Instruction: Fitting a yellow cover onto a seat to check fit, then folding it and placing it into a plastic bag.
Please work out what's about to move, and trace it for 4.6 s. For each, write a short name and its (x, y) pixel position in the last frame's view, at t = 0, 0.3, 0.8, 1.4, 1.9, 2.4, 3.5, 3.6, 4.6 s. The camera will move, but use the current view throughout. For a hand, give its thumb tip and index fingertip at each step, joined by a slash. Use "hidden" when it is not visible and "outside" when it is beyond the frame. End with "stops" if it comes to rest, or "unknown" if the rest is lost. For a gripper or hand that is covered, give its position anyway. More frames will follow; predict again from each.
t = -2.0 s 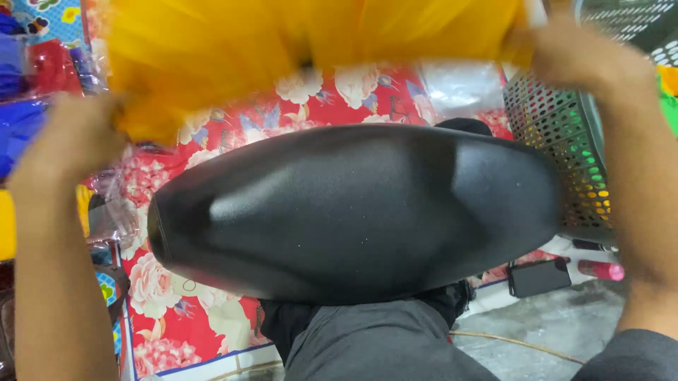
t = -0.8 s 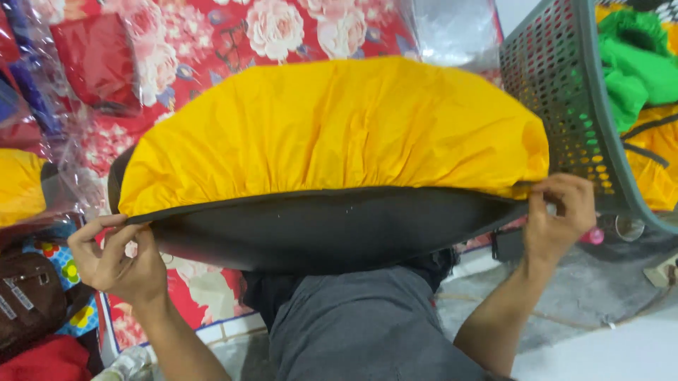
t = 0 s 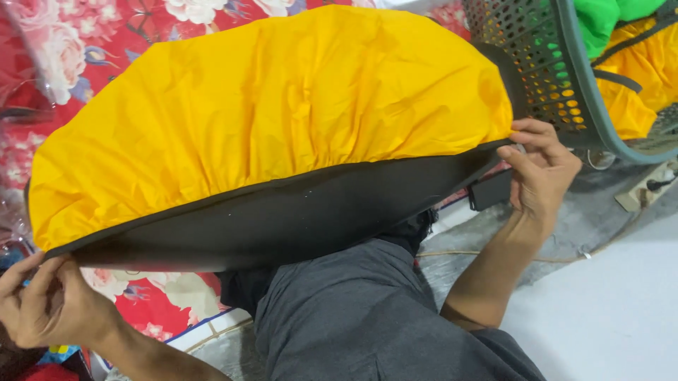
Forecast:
yellow seat cover with black trim: (281, 106) (288, 104) (277, 108) (276, 113) (277, 120) (282, 117) (279, 126) (316, 111) (369, 91)
left hand: (55, 258)/(61, 251) (71, 254)/(58, 264) (54, 257)/(41, 258) (73, 259)/(70, 268) (81, 264)/(74, 268) (83, 268)/(69, 267) (196, 264)/(116, 285) (291, 238)/(242, 241) (295, 199)/(287, 175)
right hand: (498, 146)/(516, 134) (498, 141)/(514, 134) (499, 133)/(514, 131) (497, 138)/(513, 134) (494, 153)/(506, 144) (431, 183)/(429, 179) (265, 200)/(274, 199) (269, 200)/(279, 195) (308, 189)/(327, 149)

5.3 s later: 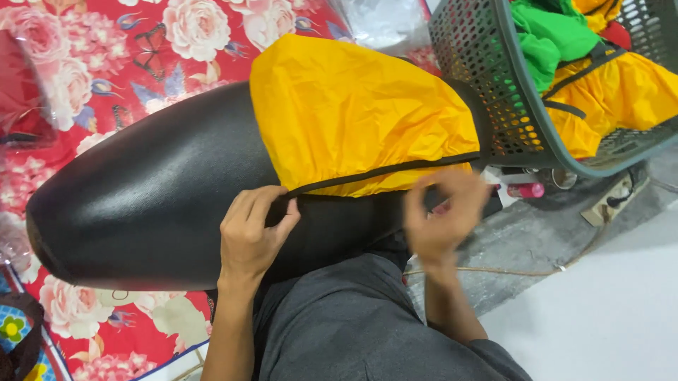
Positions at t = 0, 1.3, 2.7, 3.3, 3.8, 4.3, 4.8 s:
yellow seat cover with black trim: (360, 116) (384, 124) (382, 120) (378, 117) (375, 119) (379, 116) (372, 127)
left hand: (293, 200)/(285, 191) (305, 189)/(316, 178) (402, 208)/(414, 198) (406, 211)/(411, 191) (371, 202)/(377, 196) (359, 187)/(363, 181) (349, 209)/(359, 200)
right hand: (417, 175)/(422, 174) (492, 179)/(508, 182) (447, 193)/(452, 189) (427, 182)/(424, 176) (423, 183)/(421, 175) (421, 179)/(419, 176) (419, 192)/(418, 189)

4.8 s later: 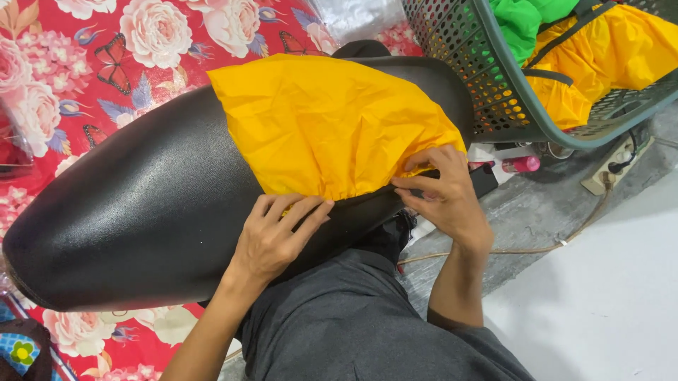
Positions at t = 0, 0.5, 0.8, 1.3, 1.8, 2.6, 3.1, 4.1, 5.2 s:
left hand: (321, 214)/(329, 204) (322, 216)/(322, 208) (305, 225)/(303, 212) (300, 221)/(303, 210) (302, 220)/(302, 210) (296, 226)/(294, 213) (208, 152)/(208, 138) (224, 86)/(227, 91) (283, 208)/(270, 214)
right hand: (395, 186)/(393, 183) (398, 192)/(395, 185) (401, 187)/(399, 180) (458, 184)/(467, 155) (467, 162)/(478, 155) (446, 163)/(456, 159) (471, 154)/(485, 151) (285, 255)/(255, 204) (474, 139)/(479, 135)

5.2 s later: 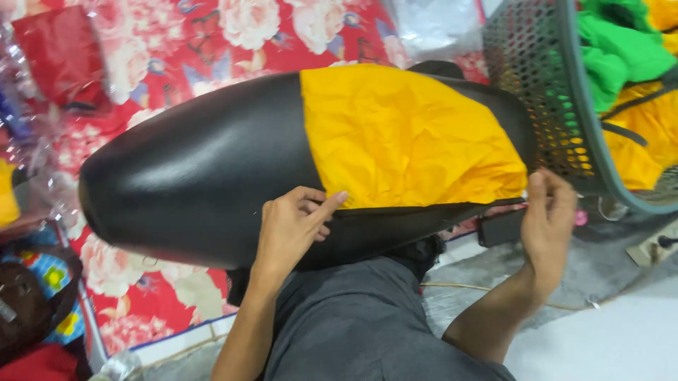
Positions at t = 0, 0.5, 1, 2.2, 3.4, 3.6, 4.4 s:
yellow seat cover with black trim: (405, 142) (399, 145) (347, 136) (290, 160) (285, 162) stops
left hand: (346, 197)/(325, 201) (356, 215)/(334, 204) (262, 187)/(241, 176) (299, 254)/(305, 247) (300, 266)/(278, 245) (285, 235)/(256, 215) (271, 214)/(256, 197)
right hand: (536, 176)/(540, 173) (518, 196)/(521, 186) (459, 199)/(469, 194) (337, 276)/(342, 253) (328, 236)/(315, 227) (322, 205)/(309, 191) (315, 192)/(315, 184)

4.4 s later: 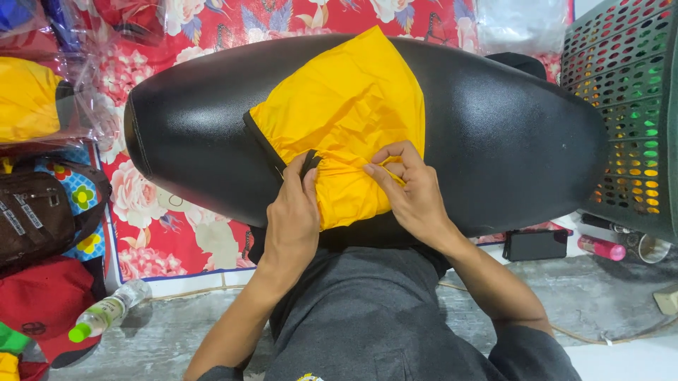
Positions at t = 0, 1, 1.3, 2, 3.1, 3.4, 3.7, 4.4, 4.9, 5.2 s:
yellow seat cover with black trim: (345, 129) (345, 128) (346, 129) (357, 161) (356, 154) (355, 152) (351, 152) (362, 149) stops
left hand: (321, 179)/(307, 158) (315, 183)/(324, 181) (308, 228)/(331, 194) (313, 208)/(313, 210) (304, 155)/(287, 143) (305, 149)/(287, 156) (301, 142)/(285, 154) (295, 144)/(276, 145) (306, 164)/(274, 150) (310, 183)/(278, 160)
right hand: (370, 166)/(372, 158) (403, 199)/(384, 194) (405, 197)/(389, 196) (404, 218)/(399, 210) (380, 120)/(380, 131) (392, 116)/(390, 116) (392, 107)/(400, 131) (311, 217)/(316, 155) (313, 213)/(312, 153) (316, 212)/(314, 155)

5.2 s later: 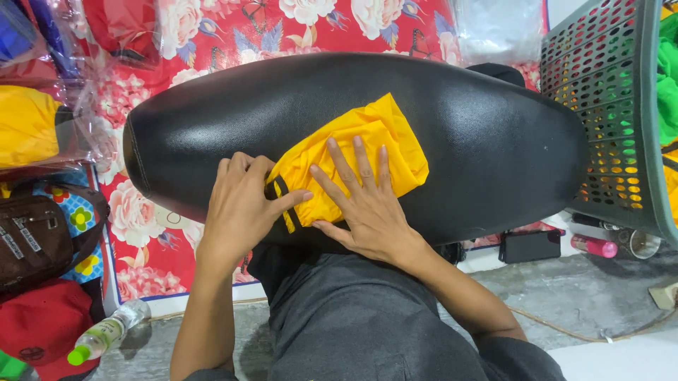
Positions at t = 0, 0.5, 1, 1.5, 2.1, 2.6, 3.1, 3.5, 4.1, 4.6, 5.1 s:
yellow seat cover with black trim: (352, 159) (323, 117) (348, 133) (360, 140) (359, 165) (357, 177) (357, 171) (367, 164) (375, 159) (381, 154) (385, 156)
left hand: (304, 194)/(273, 174) (316, 194)/(287, 176) (452, 255)/(417, 190) (395, 199)/(380, 170) (313, 92)/(305, 103) (307, 100)/(305, 116) (299, 100)/(304, 121) (304, 126)/(300, 131) (297, 149)/(290, 143) (297, 154)/(291, 141) (295, 166)/(298, 167)
right hand: (311, 222)/(307, 167) (301, 254)/(334, 171) (393, 200)/(384, 165) (417, 174)/(411, 158) (424, 182)/(422, 170) (423, 174)/(416, 169) (427, 169)/(420, 166) (437, 169)/(430, 163) (443, 164)/(432, 162) (455, 162)/(442, 162) (462, 159)/(446, 155)

